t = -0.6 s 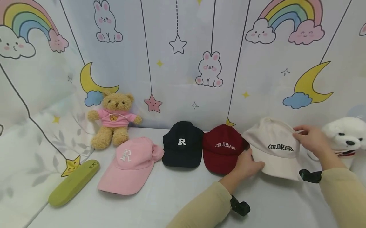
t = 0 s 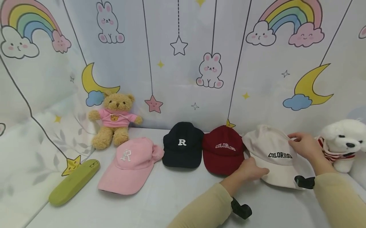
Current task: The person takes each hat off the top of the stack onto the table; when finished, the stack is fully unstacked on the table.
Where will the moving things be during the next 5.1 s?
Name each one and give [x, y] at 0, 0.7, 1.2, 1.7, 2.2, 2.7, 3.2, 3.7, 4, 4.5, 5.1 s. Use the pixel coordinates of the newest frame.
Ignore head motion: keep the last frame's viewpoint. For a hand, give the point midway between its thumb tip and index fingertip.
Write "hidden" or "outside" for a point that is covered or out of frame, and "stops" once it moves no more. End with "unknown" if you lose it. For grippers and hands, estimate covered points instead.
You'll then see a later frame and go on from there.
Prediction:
right hand: [293, 140] [287, 138] [279, 149] [275, 153] [273, 153] [271, 152] [260, 143] [225, 136] [208, 135] [185, 135] [165, 136]

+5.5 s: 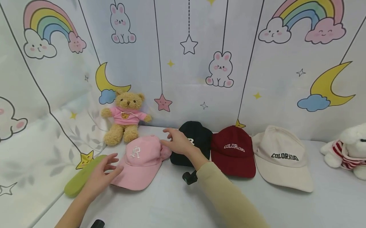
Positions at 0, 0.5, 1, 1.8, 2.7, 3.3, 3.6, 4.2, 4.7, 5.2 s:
pink baseball cap with white R: [140, 161] [140, 161] [139, 162] [140, 159] [141, 159] [143, 155] [145, 153] [148, 145] [149, 140] hidden
left hand: [121, 161] [119, 164] [120, 166] [118, 168] [121, 169] [123, 167] [125, 164] [130, 153] [132, 149] unknown
right hand: [162, 136] [156, 140] [155, 140] [154, 135] [155, 134] [158, 131] [160, 128] [165, 123] [165, 119] unknown

